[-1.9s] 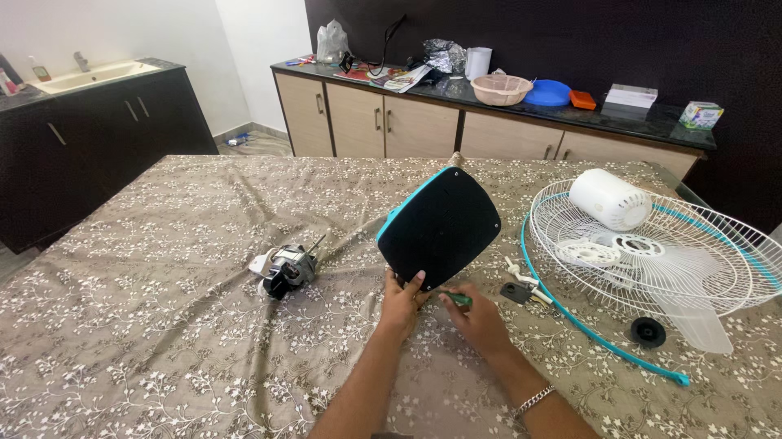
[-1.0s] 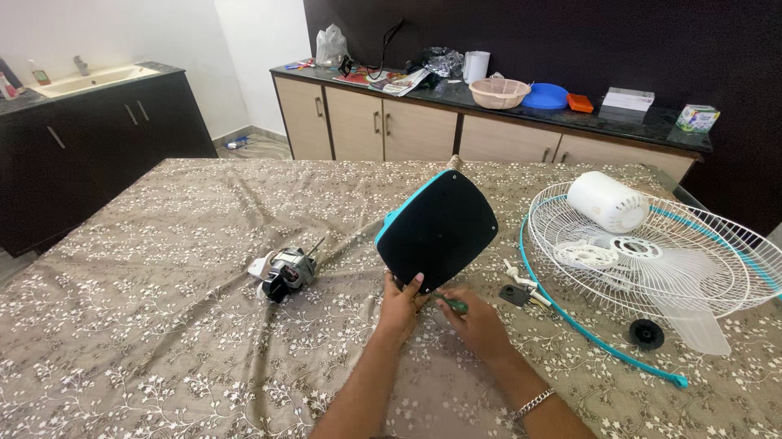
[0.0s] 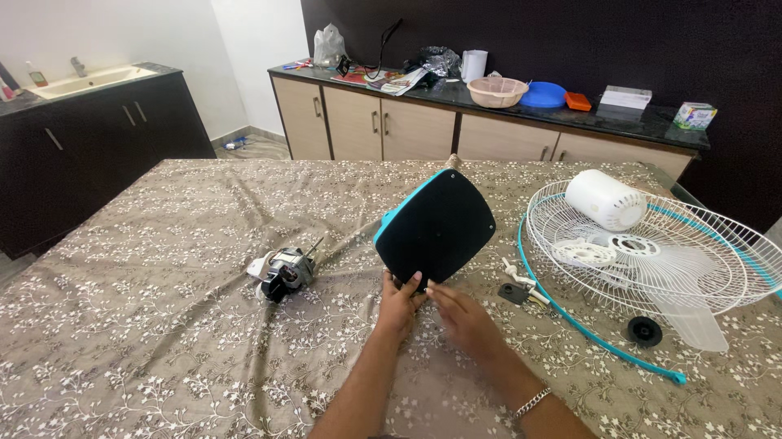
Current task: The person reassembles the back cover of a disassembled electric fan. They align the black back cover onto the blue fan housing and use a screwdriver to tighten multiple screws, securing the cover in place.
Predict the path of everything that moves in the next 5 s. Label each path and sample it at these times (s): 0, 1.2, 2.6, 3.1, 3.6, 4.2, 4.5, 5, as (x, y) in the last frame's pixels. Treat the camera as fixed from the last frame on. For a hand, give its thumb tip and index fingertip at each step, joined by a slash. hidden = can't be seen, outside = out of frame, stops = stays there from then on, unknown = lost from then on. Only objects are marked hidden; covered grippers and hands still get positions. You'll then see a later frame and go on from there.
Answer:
teal fan base with black cover: (434, 229) (435, 231) (441, 235) (446, 239) (429, 233) (435, 237) (438, 237) (447, 240)
right hand: (435, 311)/(429, 294) (438, 315)/(435, 309) (439, 313)/(432, 301) (433, 312)/(441, 305) (434, 304)/(448, 298) (440, 307)/(453, 306) stops

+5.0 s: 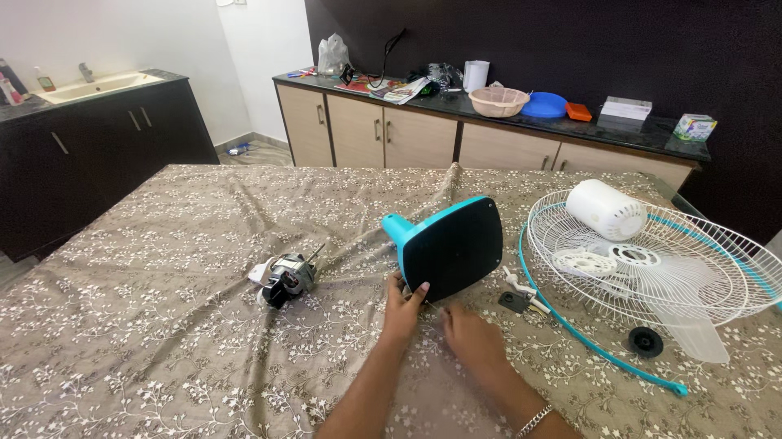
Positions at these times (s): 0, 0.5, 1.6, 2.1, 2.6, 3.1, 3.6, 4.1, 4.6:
teal fan base with black cover: (447, 249) (457, 254) (460, 263) (458, 266) (448, 266) stops
green-handled screwdriver: (439, 309) (441, 308) (501, 318) (476, 309) (451, 281) (434, 252) (425, 248) (425, 252) (421, 256)
left hand: (424, 283)/(409, 269) (428, 286)/(414, 272) (426, 283)/(414, 269) (426, 283)/(408, 268) (401, 274)/(397, 264) (408, 255)/(402, 234) (405, 258)/(402, 238) (400, 257)/(401, 243) (401, 264)/(395, 242)
right hand: (440, 316)/(451, 314) (446, 312)/(451, 317) (494, 328)/(495, 317) (479, 321)/(478, 314) (437, 287)/(438, 283) (410, 264)/(414, 262) (410, 251)/(403, 250) (409, 252)/(411, 250) (411, 258)/(412, 255)

